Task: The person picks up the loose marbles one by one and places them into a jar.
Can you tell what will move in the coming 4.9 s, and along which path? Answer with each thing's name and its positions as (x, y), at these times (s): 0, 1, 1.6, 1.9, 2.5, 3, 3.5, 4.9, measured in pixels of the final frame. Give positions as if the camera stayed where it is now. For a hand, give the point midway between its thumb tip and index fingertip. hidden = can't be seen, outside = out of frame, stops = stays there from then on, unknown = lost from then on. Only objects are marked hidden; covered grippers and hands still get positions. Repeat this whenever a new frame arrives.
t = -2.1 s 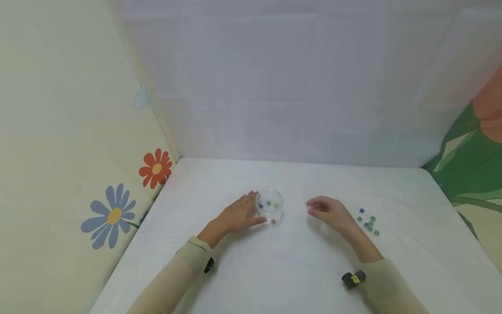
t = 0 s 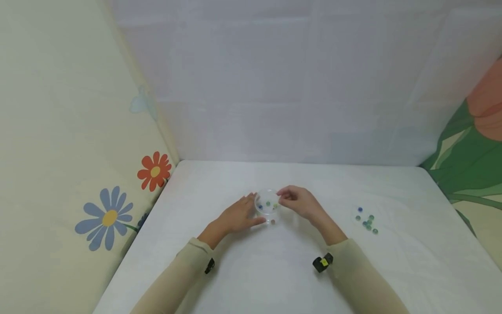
brownish glass marble: (278, 199) (265, 205) stops
right hand: (270, 198) (314, 199) (344, 200) (353, 202) (364, 216) (363, 219) (364, 219) (359, 213)

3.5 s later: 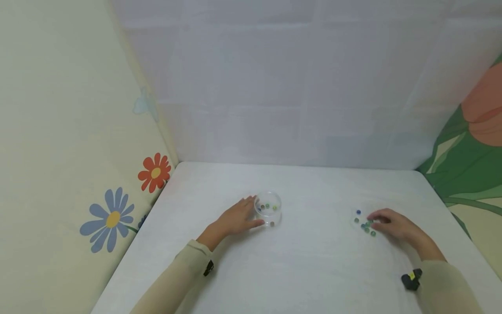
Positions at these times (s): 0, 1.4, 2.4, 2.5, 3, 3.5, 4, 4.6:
green glass marble: (369, 220) (367, 215) (351, 214) (350, 214) (341, 212) (329, 209) (319, 207) (307, 205)
right hand: (362, 222) (357, 215) (341, 215) (339, 215) (330, 213) (319, 209) (310, 206) (298, 205)

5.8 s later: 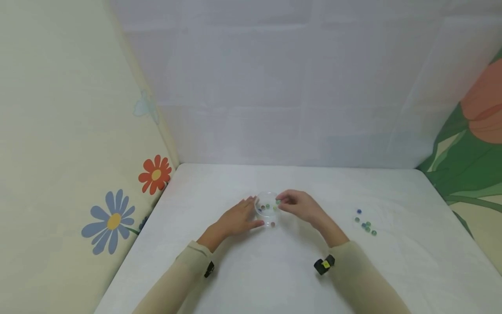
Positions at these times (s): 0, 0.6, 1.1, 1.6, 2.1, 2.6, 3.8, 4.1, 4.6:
right hand: (270, 203) (268, 203) (278, 203) (297, 202) (317, 203) (336, 202) (352, 212) stops

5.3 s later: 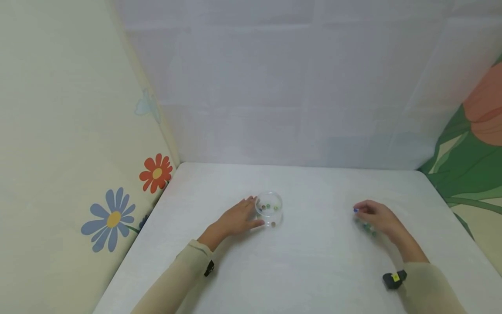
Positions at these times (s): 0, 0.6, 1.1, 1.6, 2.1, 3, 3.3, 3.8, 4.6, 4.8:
blue glass marble: (355, 210) (344, 210) (332, 210) (321, 209) (310, 207) (290, 205) (283, 202) (277, 202) hidden hidden
right hand: (347, 210) (334, 211) (322, 210) (311, 209) (300, 208) (281, 205) (274, 204) (268, 202) (283, 203) (297, 204)

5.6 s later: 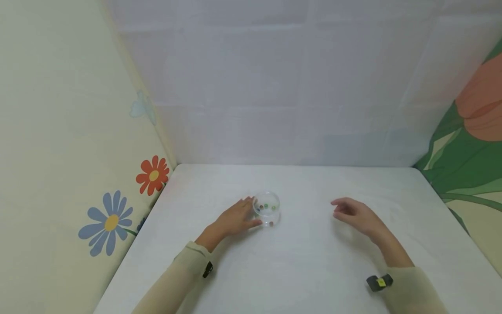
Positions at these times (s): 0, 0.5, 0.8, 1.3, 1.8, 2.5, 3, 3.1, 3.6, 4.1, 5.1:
green glass marble: (371, 231) (371, 231) (371, 231) (371, 231) (371, 231) (371, 230) (364, 225) (361, 224) (345, 218) (327, 211) (302, 206)
right hand: (325, 209) (342, 215) (351, 219) (364, 226) (365, 229) (364, 231) (356, 227) (353, 226) (336, 220) (317, 213) (293, 207)

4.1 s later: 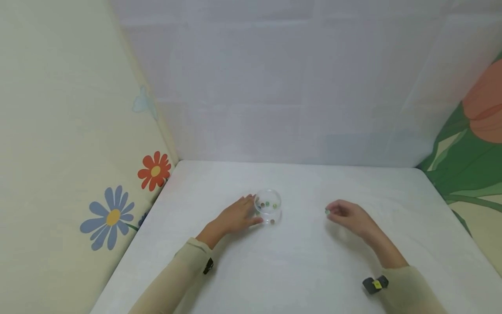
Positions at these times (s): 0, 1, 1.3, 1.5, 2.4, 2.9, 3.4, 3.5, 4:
green glass marble: (328, 211) (303, 204) (298, 203) (292, 201) (277, 199) hidden hidden hidden hidden
right hand: (318, 212) (294, 206) (289, 204) (283, 203) (268, 200) (271, 200) (290, 202) (293, 202) (308, 205)

